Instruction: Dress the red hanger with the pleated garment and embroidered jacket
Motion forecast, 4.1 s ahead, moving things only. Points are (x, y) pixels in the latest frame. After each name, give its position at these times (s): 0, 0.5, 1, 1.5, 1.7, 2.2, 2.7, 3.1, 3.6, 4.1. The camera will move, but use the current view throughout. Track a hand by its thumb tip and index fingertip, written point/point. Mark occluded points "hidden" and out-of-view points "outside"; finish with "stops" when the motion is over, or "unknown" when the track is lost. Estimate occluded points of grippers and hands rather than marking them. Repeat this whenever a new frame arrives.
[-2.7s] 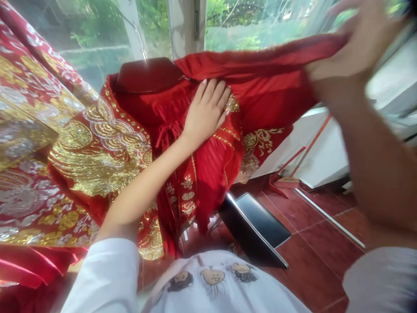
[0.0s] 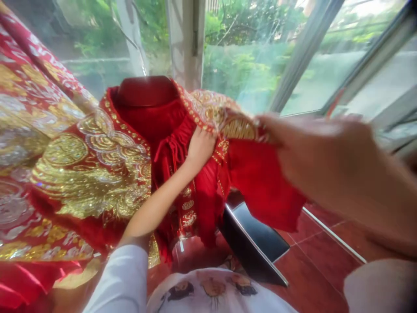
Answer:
red jacket with gold embroidery: (156, 152) (166, 169) (160, 165) (164, 162) (167, 166) (158, 162) (162, 162) (169, 165) (181, 173) (170, 162)
red pleated skirt: (195, 187) (179, 217) stops
left hand: (212, 140)/(218, 129) (115, 117)/(126, 107) (108, 62)/(105, 100) (94, 133)/(90, 136) (108, 133)/(75, 122) (102, 157)/(73, 136) (153, 193)/(138, 184) (142, 230)/(138, 221) (190, 228)/(195, 230) (170, 237)/(170, 231)

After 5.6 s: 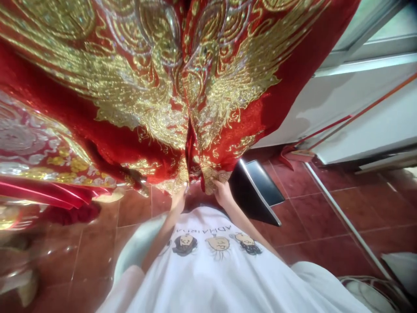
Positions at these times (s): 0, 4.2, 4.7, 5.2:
red jacket with gold embroidery: (190, 96) (184, 94) (182, 95) (171, 96)
right hand: (210, 178)/(213, 173) (187, 176)/(189, 181) (189, 156)/(192, 154) outside

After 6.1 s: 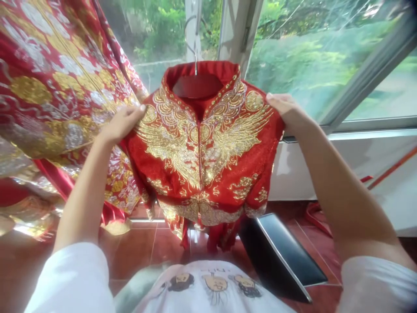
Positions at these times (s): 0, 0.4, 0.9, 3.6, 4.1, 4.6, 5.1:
red jacket with gold embroidery: (200, 152) (200, 155) (198, 155) hidden hidden (269, 247) (251, 234)
red pleated skirt: (207, 235) (207, 235) (207, 235) (202, 163) (190, 155) (199, 162) (200, 165)
left hand: (145, 104)/(134, 120) (151, 114)/(142, 124) (149, 116)/(141, 126) (145, 138)/(138, 135) (141, 136)/(135, 130) (198, 153)/(190, 151) (188, 202)/(186, 208)
right hand: (263, 97)/(249, 109) (269, 108)/(270, 101) (202, 133)/(198, 132) unknown

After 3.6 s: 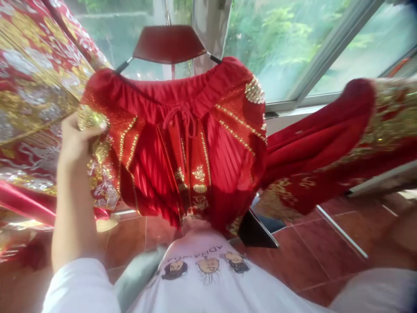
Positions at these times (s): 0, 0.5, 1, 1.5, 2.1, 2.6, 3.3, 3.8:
red pleated skirt: (186, 148) (171, 141) (182, 147) (183, 150) (184, 152) (186, 152) (185, 145) (187, 150)
left hand: (111, 123)/(101, 121) (104, 121)/(94, 114) (180, 137)/(171, 136) (175, 190)/(174, 196) (178, 168)/(175, 164) (169, 178)/(162, 183) (170, 146)/(173, 151) (150, 165)/(164, 167)

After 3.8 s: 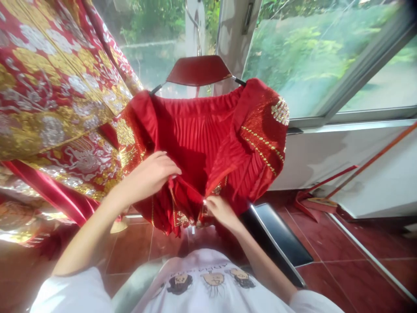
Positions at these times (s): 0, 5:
red pleated skirt: (202, 161) (203, 178)
left hand: (169, 174)/(181, 177) (114, 76)/(107, 77)

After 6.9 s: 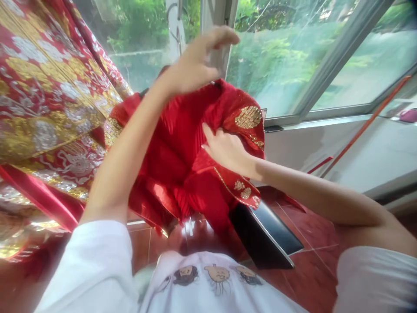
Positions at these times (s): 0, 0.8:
left hand: (212, 71)/(238, 46) (127, 103)/(123, 118)
right hand: (209, 144)/(206, 128) (237, 158)/(239, 146)

